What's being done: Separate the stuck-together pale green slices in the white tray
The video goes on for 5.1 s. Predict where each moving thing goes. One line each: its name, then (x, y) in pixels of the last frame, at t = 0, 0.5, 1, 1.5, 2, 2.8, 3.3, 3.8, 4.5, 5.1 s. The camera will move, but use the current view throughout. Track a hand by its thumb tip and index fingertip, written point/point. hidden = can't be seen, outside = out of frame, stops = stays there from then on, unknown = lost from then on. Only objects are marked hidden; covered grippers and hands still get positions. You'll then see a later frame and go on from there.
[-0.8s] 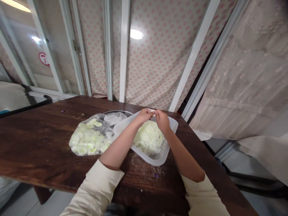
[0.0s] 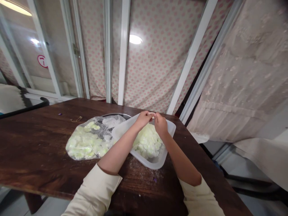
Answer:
left hand: (154, 115)/(150, 118) (152, 113)/(149, 117) (155, 117)/(151, 120) (154, 116)/(149, 119) (150, 117)/(147, 116) (144, 129)/(143, 130) unknown
right hand: (154, 115)/(153, 119) (158, 114)/(156, 118) (154, 115)/(153, 120) (155, 115)/(154, 118) (157, 114)/(156, 120) (155, 116)/(154, 121) (154, 116)/(154, 122) (155, 116)/(154, 122) (151, 117)/(150, 120) (149, 118)/(150, 123)

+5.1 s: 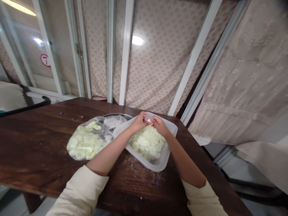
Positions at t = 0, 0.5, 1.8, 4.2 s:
left hand: (152, 123)/(148, 117) (152, 124)/(143, 118) (151, 121)/(147, 122) unknown
right hand: (151, 118)/(152, 123) (150, 120)/(151, 124) (151, 120)/(153, 125) (151, 139)/(144, 137)

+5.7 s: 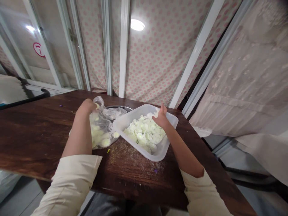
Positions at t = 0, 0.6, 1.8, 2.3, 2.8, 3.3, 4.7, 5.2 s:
clear plastic bag of slices: (99, 125) (98, 122) (99, 123) (100, 125) (102, 124) (92, 122) stops
stack of pale green slices: (97, 106) (95, 91) (100, 94) (104, 96) (108, 92) (119, 85) (146, 111) (148, 110)
left hand: (100, 107)/(95, 108) (97, 96)/(95, 96) (100, 94)/(101, 96) (110, 95)/(105, 100) (112, 89)/(108, 95) (123, 86)/(123, 84) (151, 111)/(146, 112) (150, 112)/(150, 110)

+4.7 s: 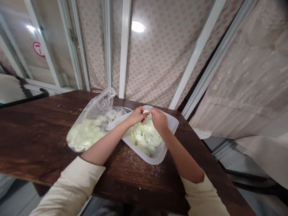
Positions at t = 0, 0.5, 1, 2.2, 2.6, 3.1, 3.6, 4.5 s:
left hand: (151, 112)/(146, 113) (151, 113)/(151, 111) (151, 113)/(151, 106) (151, 112)/(147, 115) (148, 115)/(143, 115) (148, 111)/(146, 113) (149, 110)/(144, 115) (149, 109)/(149, 113)
right hand: (151, 111)/(150, 114) (153, 109)/(151, 113) (154, 109)/(152, 113) (157, 107)/(156, 115) (149, 112)/(149, 112) (147, 114)/(149, 116) (152, 110)/(152, 117) (150, 110)/(150, 115)

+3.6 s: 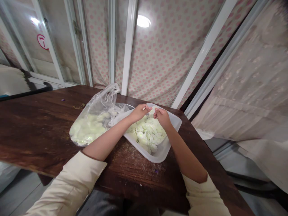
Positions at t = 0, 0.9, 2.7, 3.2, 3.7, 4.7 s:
right hand: (155, 108)/(154, 115) (153, 108)/(153, 113) (128, 166)/(137, 169) (140, 183)/(155, 181) (155, 105)/(152, 111) (152, 107)/(153, 111)

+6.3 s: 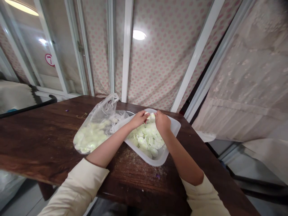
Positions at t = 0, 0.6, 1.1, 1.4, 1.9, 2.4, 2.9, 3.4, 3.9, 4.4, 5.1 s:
stack of pale green slices: (150, 116) (150, 116) (144, 115) (145, 116) (146, 116) (142, 115) (146, 118) (143, 119) (140, 114) stops
pale green slice: hidden hidden hidden hidden hidden hidden hidden hidden hidden (144, 136) (146, 121)
left hand: (150, 114)/(147, 118) (152, 115)/(148, 119) (147, 117)/(144, 118) (146, 119)/(144, 119) (152, 117)/(150, 120) (147, 115)/(145, 118) (149, 119)/(145, 122) (150, 122)/(147, 122) (143, 118)/(140, 110) (144, 117)/(141, 111) (142, 115)/(140, 109)
right hand: (155, 114)/(155, 116) (153, 113)/(152, 118) (146, 128)/(147, 126) (147, 125)/(148, 127) (151, 114)/(153, 120) (152, 113)/(153, 119) (153, 113)/(154, 119) (154, 116)/(155, 117) (143, 127)/(145, 131) (142, 142)/(142, 143) (144, 122)/(145, 121)

